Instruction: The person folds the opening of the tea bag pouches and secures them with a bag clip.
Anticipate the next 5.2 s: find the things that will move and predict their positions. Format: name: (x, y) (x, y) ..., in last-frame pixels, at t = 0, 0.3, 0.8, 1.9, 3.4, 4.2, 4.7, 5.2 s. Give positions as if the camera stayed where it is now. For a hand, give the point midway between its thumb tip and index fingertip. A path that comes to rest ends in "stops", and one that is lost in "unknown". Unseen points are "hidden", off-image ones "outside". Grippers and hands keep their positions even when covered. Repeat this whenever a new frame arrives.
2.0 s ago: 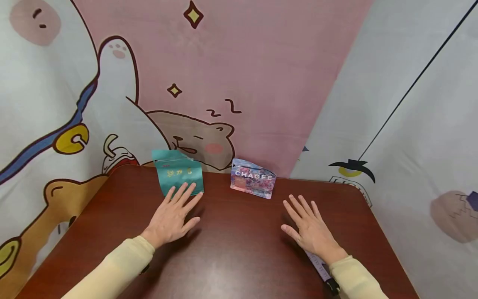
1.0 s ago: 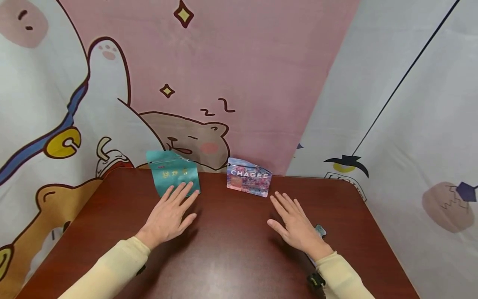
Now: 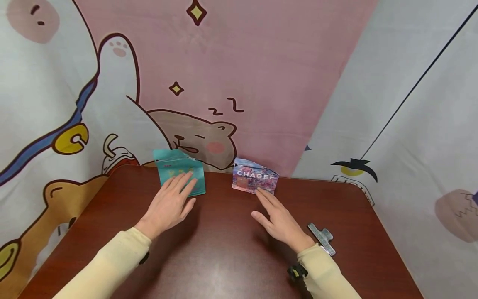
teal tea pouch: (180, 171) (180, 171) (180, 171) (185, 177) (184, 178) (187, 179) stops
left hand: (200, 190) (198, 185) (194, 175) (195, 158) (197, 159) (201, 163) (205, 165) (207, 166)
right hand: (259, 203) (254, 198) (245, 194) (230, 188) (218, 174) (212, 169) stops

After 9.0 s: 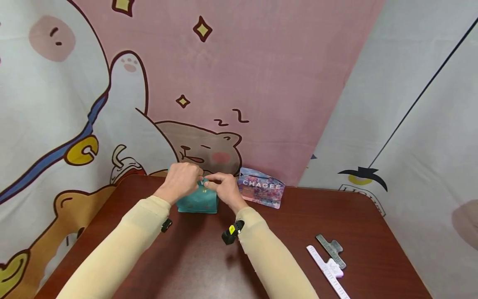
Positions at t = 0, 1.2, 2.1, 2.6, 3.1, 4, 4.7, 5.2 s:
right hand: (208, 182) (210, 179) (211, 179) (211, 180) (219, 183) (236, 194) (250, 201) (263, 212)

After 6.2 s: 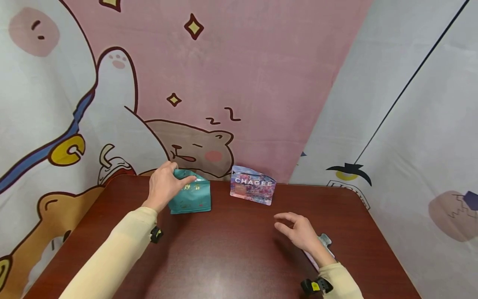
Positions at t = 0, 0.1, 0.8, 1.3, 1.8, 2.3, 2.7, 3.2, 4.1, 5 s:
long lavender bag clip: (314, 262) (314, 262) (314, 262) (314, 262) (314, 262) (314, 262) (319, 265) (318, 264) (317, 261) (310, 250)
right hand: (280, 221) (283, 223) (299, 232) (308, 238) (316, 241) (320, 251) (323, 256) (327, 258) (325, 256) (316, 246)

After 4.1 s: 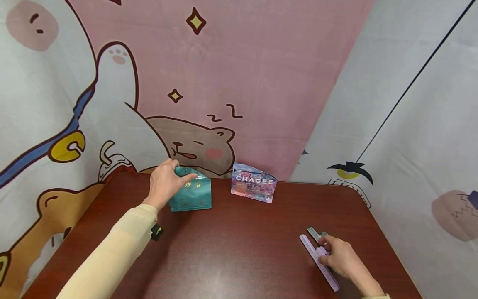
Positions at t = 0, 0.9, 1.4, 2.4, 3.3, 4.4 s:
long lavender bag clip: (320, 260) (314, 250) (307, 240) (291, 231) (273, 217) (255, 204)
right hand: (325, 254) (317, 245) (312, 238) (297, 230) (280, 213) (263, 200)

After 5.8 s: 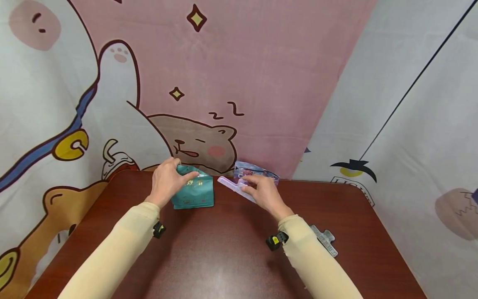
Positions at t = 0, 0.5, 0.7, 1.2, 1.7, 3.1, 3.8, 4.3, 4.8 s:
long lavender bag clip: (239, 189) (232, 183) (229, 182) (226, 180) (222, 179) (217, 175) (214, 174) stops
right hand: (247, 183) (240, 179) (238, 177) (234, 175) (229, 174) (225, 169) (222, 169) stops

